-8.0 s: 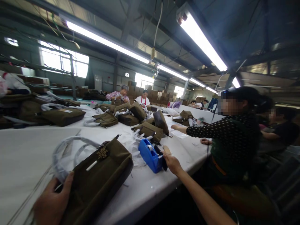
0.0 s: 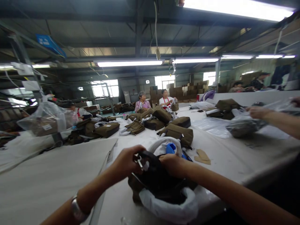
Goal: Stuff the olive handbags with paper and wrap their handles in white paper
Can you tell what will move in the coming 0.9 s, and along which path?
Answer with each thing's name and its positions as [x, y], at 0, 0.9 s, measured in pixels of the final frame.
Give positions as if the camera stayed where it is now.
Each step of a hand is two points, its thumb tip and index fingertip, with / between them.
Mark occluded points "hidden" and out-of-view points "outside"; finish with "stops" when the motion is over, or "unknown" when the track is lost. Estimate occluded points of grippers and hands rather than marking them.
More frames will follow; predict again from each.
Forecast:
left hand: [146, 164]/[147, 158] [153, 215]/[159, 186]
right hand: [165, 168]/[155, 169] [154, 175]/[144, 168]

